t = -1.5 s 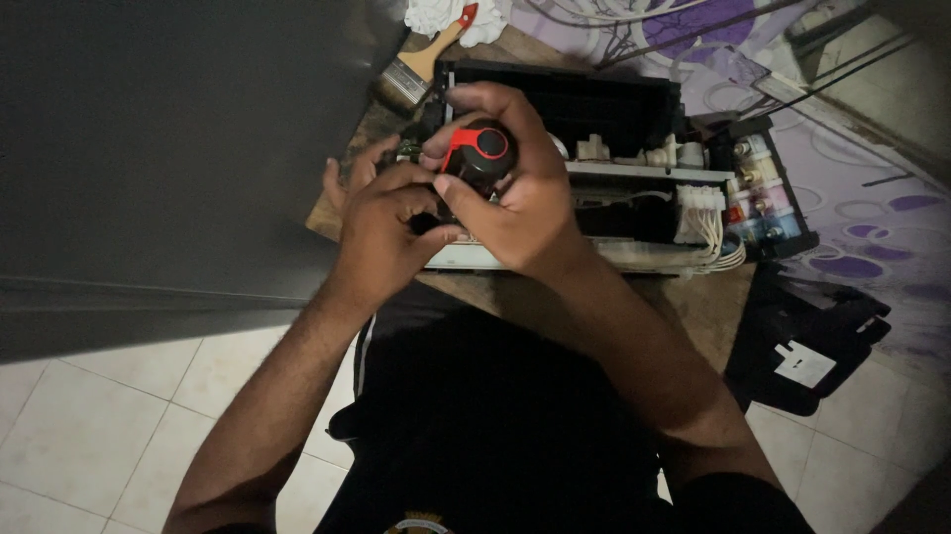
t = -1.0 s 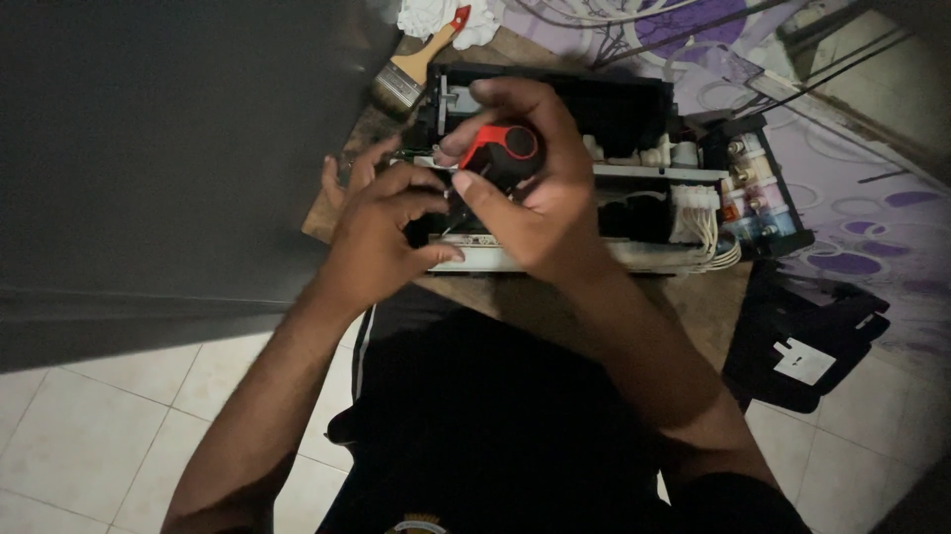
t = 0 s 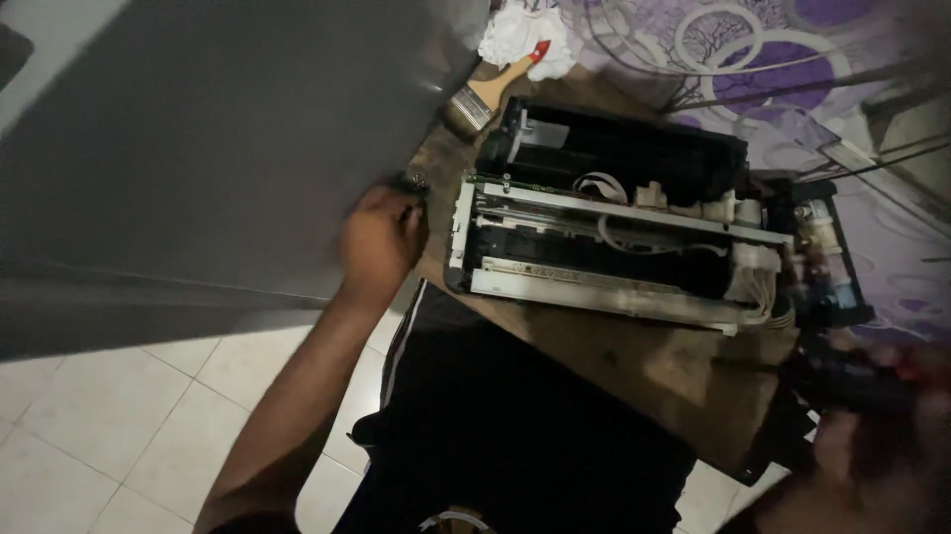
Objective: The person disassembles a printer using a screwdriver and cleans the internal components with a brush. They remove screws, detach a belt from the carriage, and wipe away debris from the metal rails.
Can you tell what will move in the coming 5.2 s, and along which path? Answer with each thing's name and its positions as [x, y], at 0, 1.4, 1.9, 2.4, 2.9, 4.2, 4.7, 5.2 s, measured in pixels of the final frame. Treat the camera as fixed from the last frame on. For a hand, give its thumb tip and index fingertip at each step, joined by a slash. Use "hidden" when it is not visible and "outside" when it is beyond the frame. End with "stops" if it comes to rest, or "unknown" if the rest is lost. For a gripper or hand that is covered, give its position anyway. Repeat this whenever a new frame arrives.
black and red multi-bit screwdriver: [854, 381] [729, 387] [732, 391] [730, 386] [754, 380] [754, 380] [726, 370] [715, 366]
print head carriage with white ink dampers: [753, 273] [753, 273] [753, 273] [753, 273] [759, 272] [538, 176] stops
left hand: [412, 214]/[416, 203] [418, 259]/[412, 216] [413, 258]/[420, 218] [412, 262]/[421, 224] [420, 269]/[426, 228] [405, 256]/[417, 223] [446, 239]/[430, 196] [458, 212]/[420, 169]
right hand: [943, 404]/[933, 376] [742, 379]/[768, 374] [749, 380]/[759, 384] [757, 383]/[778, 386] [752, 309]/[783, 275] [575, 326]/[580, 269] [690, 377]/[725, 351] [678, 374]/[706, 345]

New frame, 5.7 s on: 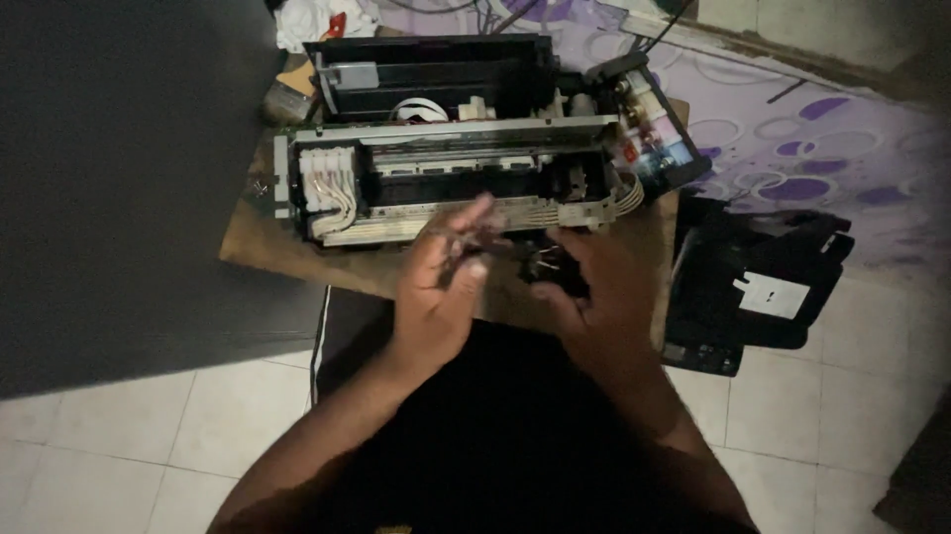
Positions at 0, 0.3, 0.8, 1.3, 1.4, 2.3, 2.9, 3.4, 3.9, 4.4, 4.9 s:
black and red multi-bit screwdriver: [553, 264] [495, 316] [465, 274] [399, 306] [391, 313] [384, 325] [409, 286] [459, 280] [501, 297] [501, 286] [500, 286]
left hand: [476, 255]/[476, 201] [437, 226]/[446, 196] [481, 286]/[463, 202] [336, 246]/[400, 230] [332, 252]/[394, 242] [339, 272]/[401, 255] [392, 235]/[447, 215] [485, 298]/[467, 236] [534, 327]/[507, 264] [516, 304]/[505, 247] [515, 312]/[510, 260]
right hand: [527, 286]/[551, 230] [479, 345]/[490, 252] [466, 315]/[480, 204] [433, 350]/[458, 281] [428, 354]/[449, 293] [434, 343]/[437, 326] [485, 333]/[475, 305] [479, 303]/[496, 282] [521, 308]/[524, 281] [508, 313]/[525, 273] [565, 296]/[552, 254]

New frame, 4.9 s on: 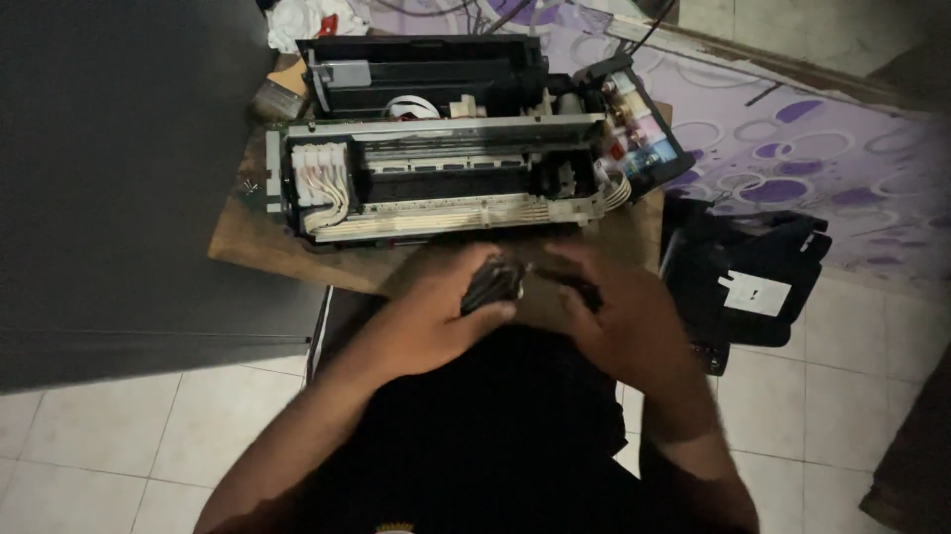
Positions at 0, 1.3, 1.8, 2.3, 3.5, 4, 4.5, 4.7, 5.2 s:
black and red multi-bit screwdriver: [495, 283] [521, 152] [517, 143] [510, 157] [507, 177] [515, 190] [520, 180] [508, 186] [524, 174]
left hand: [509, 310]/[503, 260] [451, 218]/[434, 178] [489, 229]/[488, 211] [489, 226]/[487, 213] [492, 234]/[485, 224] [491, 233]/[492, 229] [489, 231]/[479, 230] [486, 228]/[490, 223] [493, 234]/[490, 218]
right hand: [557, 295]/[543, 254] [493, 210]/[498, 183] [478, 196]/[499, 146] [499, 159]/[511, 103] [484, 201]/[491, 143] [494, 216]/[479, 166] [480, 200]/[500, 123] [489, 206]/[465, 148] [480, 184]/[493, 103]

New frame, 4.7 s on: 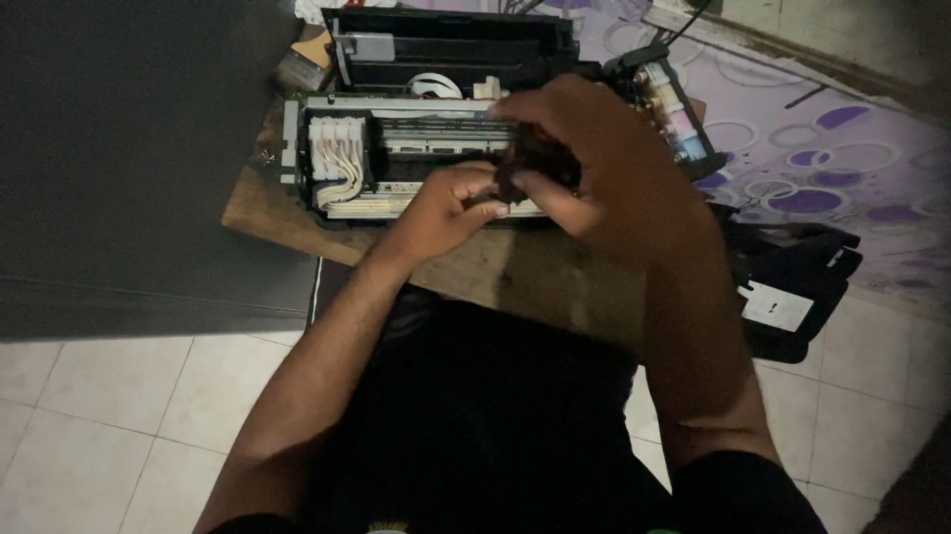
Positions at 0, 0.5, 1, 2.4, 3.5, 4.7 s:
black and red multi-bit screwdriver: [541, 157] [559, 143] [562, 132] [616, 172] [591, 136] [569, 134]
left hand: [511, 204]/[515, 199] [518, 211]/[516, 195] [517, 208]/[514, 199] [501, 220]/[500, 213] [480, 170]/[504, 182] [495, 225]/[506, 186]
right hand: [519, 177]/[500, 113] [513, 152]/[535, 64] [520, 135]/[547, 49] [697, 141]/[646, 130] [665, 64]/[622, 74] [620, 74]/[593, 77]

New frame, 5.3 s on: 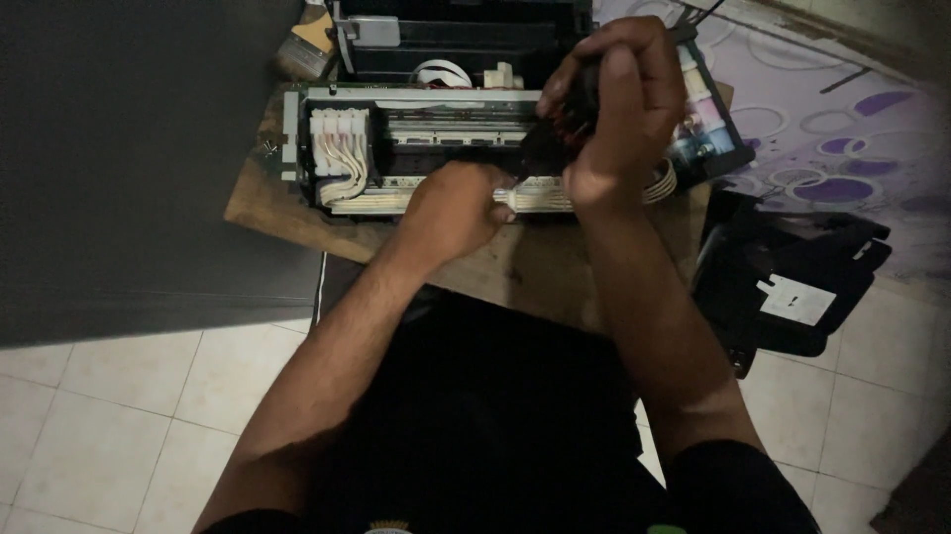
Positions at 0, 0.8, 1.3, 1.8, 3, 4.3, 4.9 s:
black and red multi-bit screwdriver: [572, 116] [561, 117] [550, 97] [547, 90] [559, 102] [698, 228] [658, 246]
left hand: [510, 217]/[513, 183] [510, 218]/[513, 182] [510, 216]/[511, 180] [515, 178]/[486, 193] [536, 190]/[499, 183] [264, 159]/[260, 172] [291, 144]/[303, 133]
right hand: [614, 52]/[587, 58] [602, 50]/[579, 59] [548, 69]/[533, 33] [596, 49]/[525, 10] [505, 94]/[548, 15] [749, 204]/[755, 205] [700, 220]/[710, 221]

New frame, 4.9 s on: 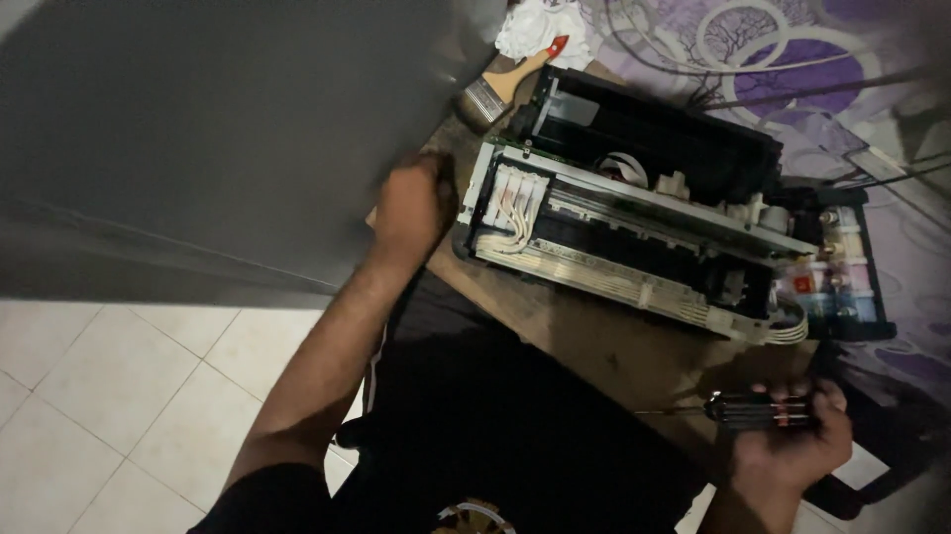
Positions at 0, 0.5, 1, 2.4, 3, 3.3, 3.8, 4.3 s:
black and red multi-bit screwdriver: [768, 411] [755, 407] [776, 408] [678, 367] [667, 368] stops
left hand: [433, 186]/[445, 178] [428, 187]/[445, 175] [417, 184]/[427, 165] [493, 335]/[493, 329] [573, 268]/[554, 278] [478, 194]/[485, 170] [483, 234]/[481, 175] [489, 254]/[490, 178]
right hand: [818, 398]/[828, 403] [806, 391]/[811, 393] [833, 405]/[819, 403] [674, 382]/[712, 359] [714, 374]/[733, 358] [701, 375]/[720, 360] [702, 368]/[721, 350] [723, 378]/[721, 352]

